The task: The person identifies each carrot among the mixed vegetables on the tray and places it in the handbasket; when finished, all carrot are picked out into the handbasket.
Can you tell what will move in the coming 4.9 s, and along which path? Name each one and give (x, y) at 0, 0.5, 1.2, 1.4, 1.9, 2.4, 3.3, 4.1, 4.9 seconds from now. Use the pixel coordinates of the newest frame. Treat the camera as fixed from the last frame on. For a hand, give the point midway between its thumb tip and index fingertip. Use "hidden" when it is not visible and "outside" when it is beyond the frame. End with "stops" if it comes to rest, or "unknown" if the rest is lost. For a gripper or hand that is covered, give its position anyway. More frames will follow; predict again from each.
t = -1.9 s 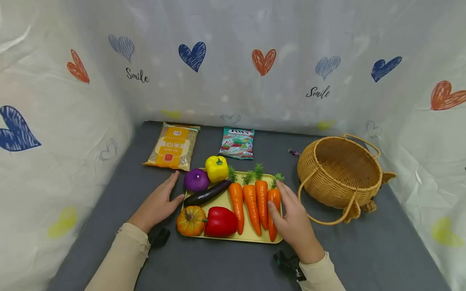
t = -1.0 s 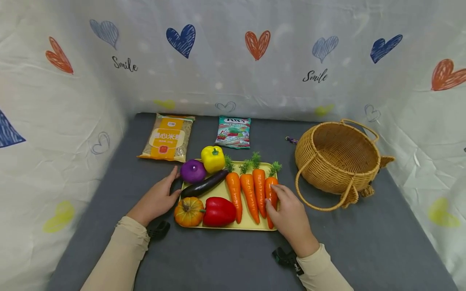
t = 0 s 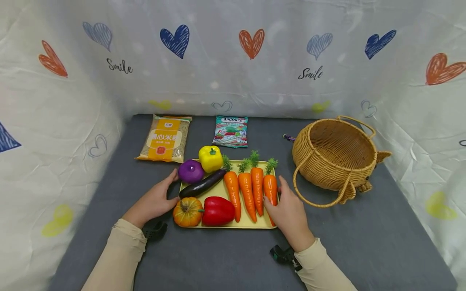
orange carrot with green top: (271, 194) (271, 192) (275, 187) (279, 185) (302, 176) (329, 163) (341, 151) (337, 145) (326, 149)
right hand: (271, 188) (271, 189) (279, 184) (284, 182) (308, 173) (335, 160) (346, 149) (340, 143) (328, 146)

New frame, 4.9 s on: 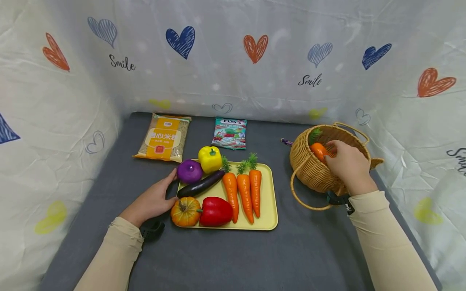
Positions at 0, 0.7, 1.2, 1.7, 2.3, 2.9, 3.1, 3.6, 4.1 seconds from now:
orange carrot with green top: (256, 191) (256, 191) (256, 191) (256, 191) (256, 185) (262, 186) (265, 185) (267, 186) (268, 187)
right hand: (325, 151) (257, 194) (251, 197) (253, 194) (254, 194) (257, 195) (260, 197) (266, 189) (272, 186)

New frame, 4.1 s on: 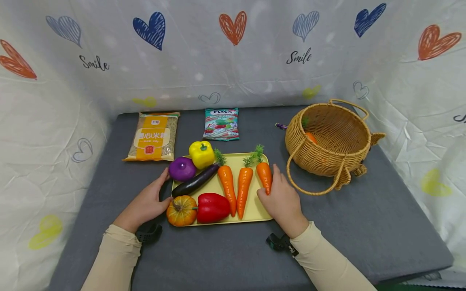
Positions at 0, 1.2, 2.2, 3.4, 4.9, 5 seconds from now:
orange carrot with green top: (265, 178) (265, 172) (298, 150) (346, 139) (332, 137) (330, 143)
right hand: (268, 176) (267, 175) (304, 154) (350, 138) (335, 132) (335, 131)

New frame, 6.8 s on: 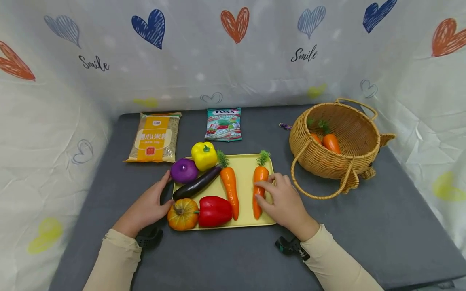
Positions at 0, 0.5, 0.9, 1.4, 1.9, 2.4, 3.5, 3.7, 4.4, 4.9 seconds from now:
orange carrot with green top: (259, 189) (269, 189) (268, 188) (263, 187) (259, 183) (263, 179) (338, 134) (347, 133) (340, 138) (348, 156)
right hand: (254, 193) (266, 193) (263, 184) (262, 185) (261, 186) (266, 185) (344, 136) (353, 134) stops

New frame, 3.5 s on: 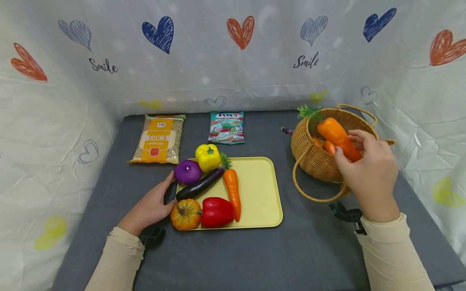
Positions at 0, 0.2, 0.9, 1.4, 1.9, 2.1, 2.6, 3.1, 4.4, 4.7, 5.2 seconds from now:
orange carrot with green top: (339, 137) (347, 137) (341, 142) (348, 159) (348, 159) (348, 159) (348, 159) (348, 159) hidden hidden hidden
orange carrot with green top: (233, 192) (233, 192) (233, 192) (233, 192) (233, 192) (233, 192) (241, 190) (254, 187) (259, 179) (279, 169) (314, 145)
right hand: (345, 140) (354, 138) (349, 140) (351, 138) (254, 189) (238, 201) (237, 209) (257, 202) (264, 188) (282, 178) (320, 152)

